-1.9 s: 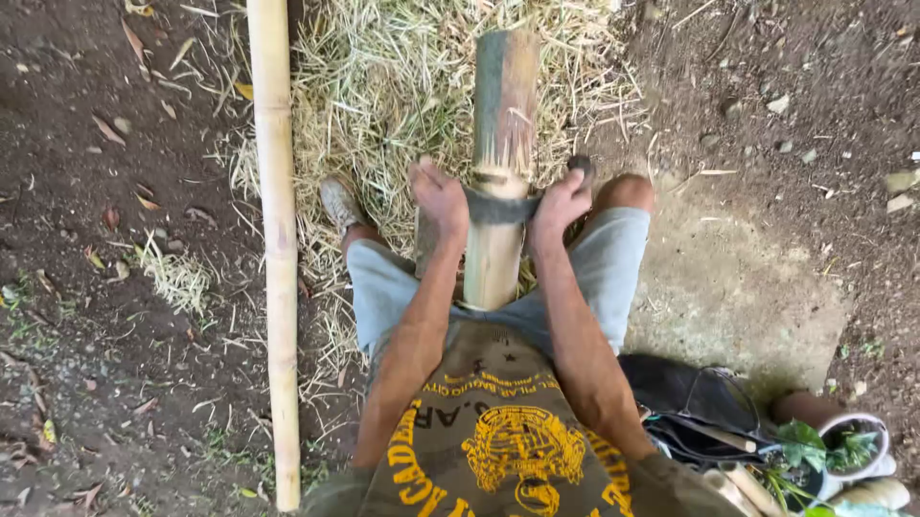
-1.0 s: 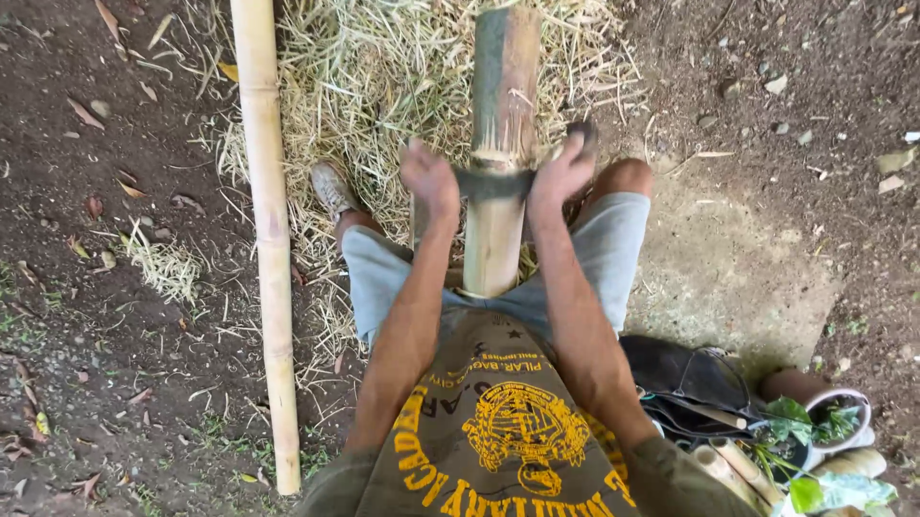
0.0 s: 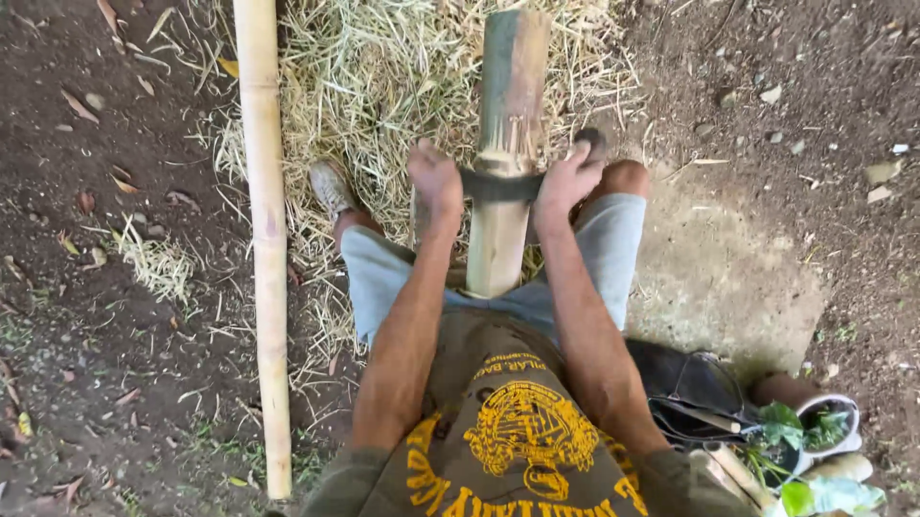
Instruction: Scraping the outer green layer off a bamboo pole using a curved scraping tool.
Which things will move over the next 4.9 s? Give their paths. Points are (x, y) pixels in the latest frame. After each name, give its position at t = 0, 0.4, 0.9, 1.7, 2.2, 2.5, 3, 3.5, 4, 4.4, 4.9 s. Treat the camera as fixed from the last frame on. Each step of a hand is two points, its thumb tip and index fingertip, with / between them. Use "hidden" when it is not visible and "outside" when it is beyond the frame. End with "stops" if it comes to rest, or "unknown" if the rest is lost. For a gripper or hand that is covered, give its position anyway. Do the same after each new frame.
curved scraping knife: (507, 188) (504, 174) (504, 134) (505, 165) (496, 132) (510, 160) (508, 173) (507, 158) (519, 187) (509, 161) (516, 167)
left hand: (423, 140)/(438, 156) (419, 121)/(437, 135) (424, 84)/(441, 99) (420, 118)/(434, 123) (419, 87)/(435, 101) (427, 108)/(441, 119) (427, 128)/(443, 145) (441, 116)/(452, 136) (439, 149)/(453, 165) (438, 121)/(459, 135) (433, 130)/(449, 141)
right hand: (585, 136)/(580, 134) (584, 136)/(577, 146) (591, 93)/(581, 109) (588, 112)/(588, 119) (589, 79)/(588, 98) (596, 111)/(586, 122) (592, 112)/(599, 112) (600, 115)/(605, 109) (598, 133)/(603, 133) (597, 102)/(616, 101) (598, 104)/(596, 112)

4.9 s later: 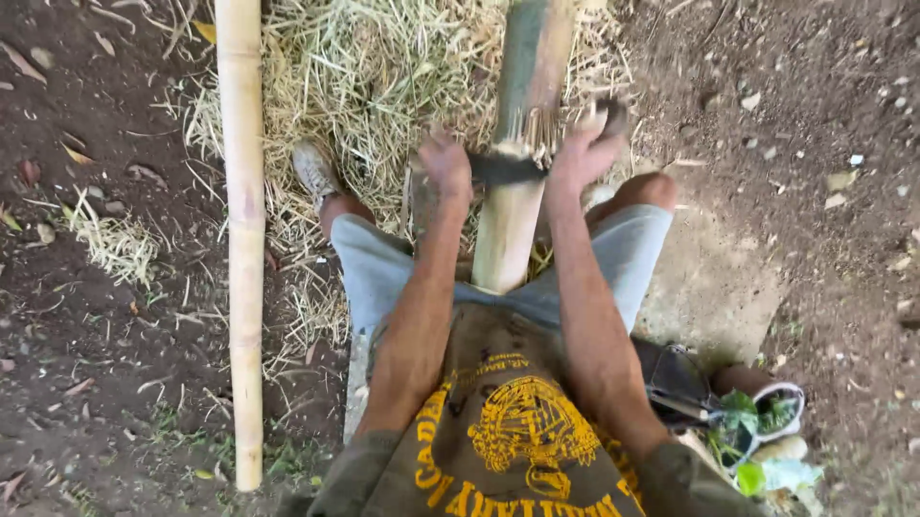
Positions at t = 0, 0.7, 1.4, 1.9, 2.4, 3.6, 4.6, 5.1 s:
curved scraping knife: (515, 169) (514, 143) (509, 112) (515, 180) (517, 196) (520, 131) (571, 116) (616, 133)
left hand: (433, 123)/(447, 136) (437, 110)/(428, 120) (440, 68)/(457, 80) (435, 140)/(438, 157) (439, 150)/(421, 147) (441, 75)/(456, 91) (561, 131)/(529, 78) (545, 65)/(546, 50)
right hand: (603, 114)/(598, 122) (598, 107)/(626, 110) (610, 54)/(609, 60) (594, 136)/(607, 125) (600, 131)/(606, 123) (614, 75)/(611, 79) (650, 112)/(640, 105) (668, 158)/(665, 139)

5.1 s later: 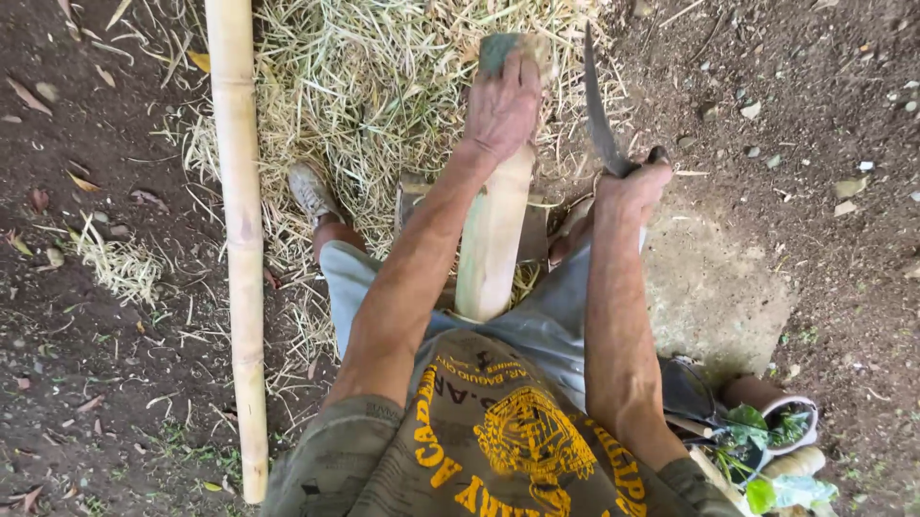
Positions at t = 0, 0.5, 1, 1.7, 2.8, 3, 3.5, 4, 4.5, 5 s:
curved scraping knife: (604, 139) (608, 150) (604, 149) (600, 153) (546, 182) (522, 202) (525, 216) (532, 174) (527, 242) (530, 226)
short thick green bamboo section: (502, 177) (502, 177) (502, 177) (502, 177) (503, 177) (515, 196) stops
left hand: (523, 77)/(523, 62) (417, 20)/outside (523, 174)/(551, 139) (425, 99)/(441, 101) (528, 224)/(514, 195) (468, 182)/(460, 161) (454, 167)/(469, 183) (468, 130)/(475, 141) (469, 194)/(480, 198) (466, 181)/(474, 190)
right hand: (657, 163)/(654, 144) (664, 168)/(666, 150) (654, 160)/(652, 145) (654, 161)/(654, 149) (622, 162)/(611, 155) (606, 169)/(588, 170) (595, 176)/(577, 176) (593, 131)/(574, 139) (585, 198)/(568, 197) (593, 182)/(578, 183)

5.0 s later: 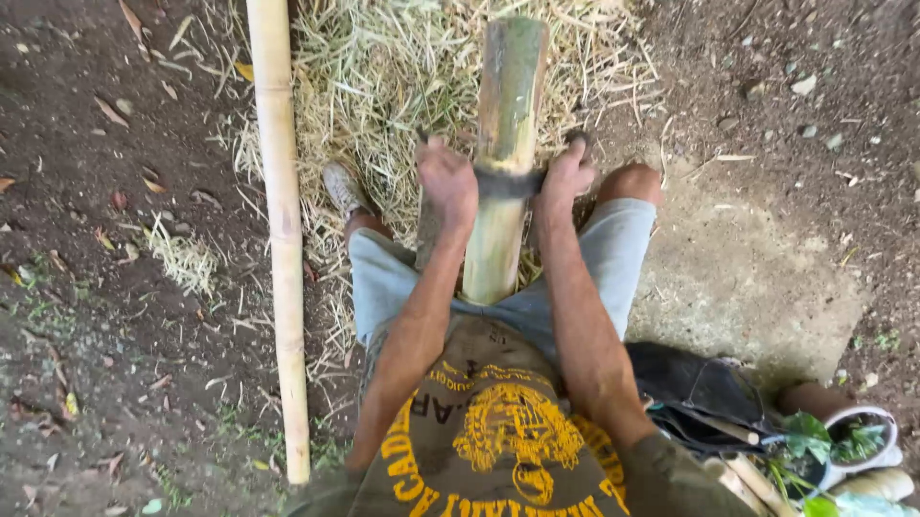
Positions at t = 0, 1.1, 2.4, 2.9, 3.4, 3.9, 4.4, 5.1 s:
left hand: (435, 137)/(446, 148) (427, 158)/(442, 172) (431, 152)/(444, 160) (421, 134)/(435, 145) (428, 127)/(443, 141) (427, 141)/(447, 148) (435, 124)/(452, 137) (444, 119)/(456, 130)
right hand: (580, 140)/(568, 143) (580, 146)/(569, 147) (586, 159)/(572, 172) (580, 140)/(570, 144) (582, 137)/(569, 143) (585, 159)/(581, 160) (593, 139)/(577, 147) (595, 129)/(590, 129)

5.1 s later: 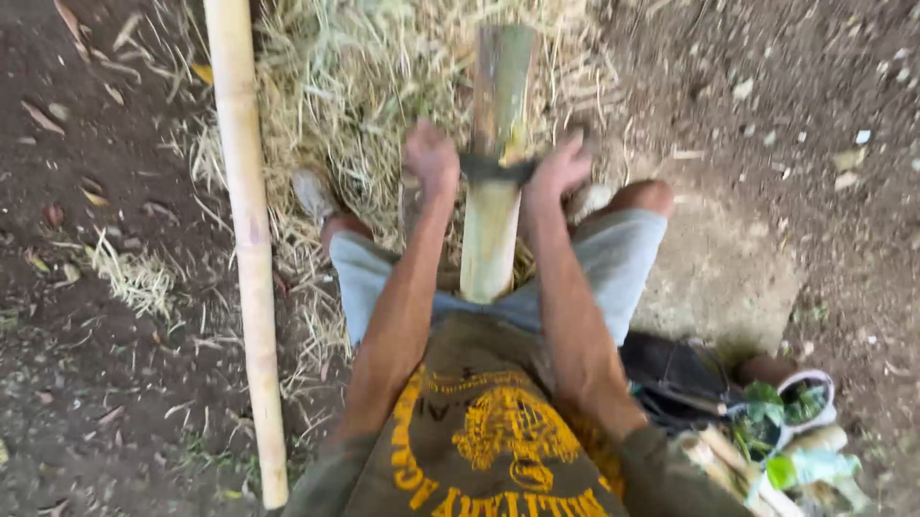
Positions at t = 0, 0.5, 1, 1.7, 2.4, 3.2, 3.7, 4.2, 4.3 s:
curved scraping knife: (500, 172) (501, 179) (494, 189) (495, 179) (494, 192) (487, 124) (501, 113) (502, 192) (500, 203)
left hand: (430, 122)/(442, 133) (426, 135)/(443, 145) (414, 145)/(432, 156) (416, 127)/(430, 144) (413, 148)/(406, 149) (405, 71)/(423, 87) (423, 63)/(437, 75) (425, 143)/(439, 157) (429, 156)/(434, 166)
right hand: (578, 132)/(572, 132) (573, 138)/(566, 139) (568, 137)/(568, 139) (570, 137)/(569, 140) (560, 146)/(546, 152) (562, 79)/(549, 87) (594, 57)/(576, 63) (585, 140)/(572, 138) (581, 153)/(569, 152)

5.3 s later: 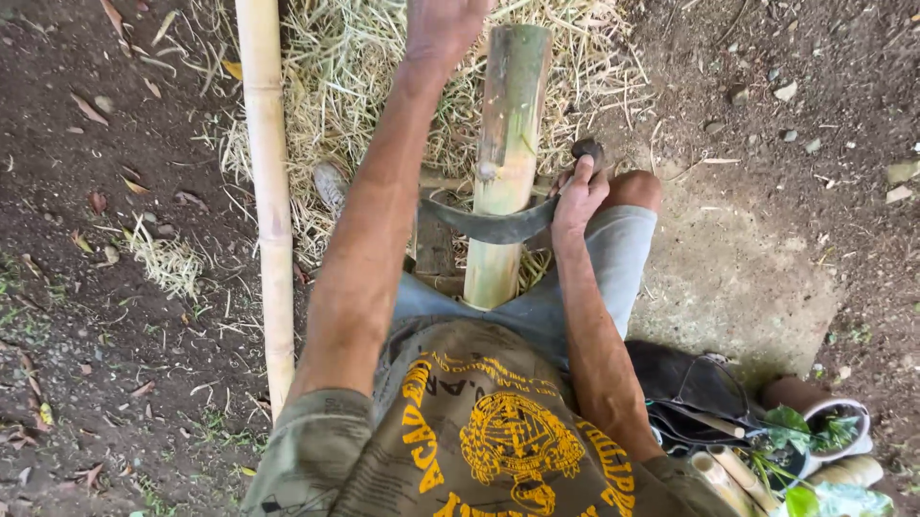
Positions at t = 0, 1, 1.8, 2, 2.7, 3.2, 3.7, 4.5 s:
curved scraping knife: (509, 228) (516, 251) (517, 240) (519, 225) (528, 220) (515, 236) (529, 216) (549, 126)
right hand: (589, 156)/(577, 162) (580, 174)/(566, 183) (586, 170)/(571, 178) (590, 168)/(575, 173) (583, 166)/(569, 171) (581, 172)/(569, 173) (575, 183)/(566, 180) (568, 140)/(568, 131)

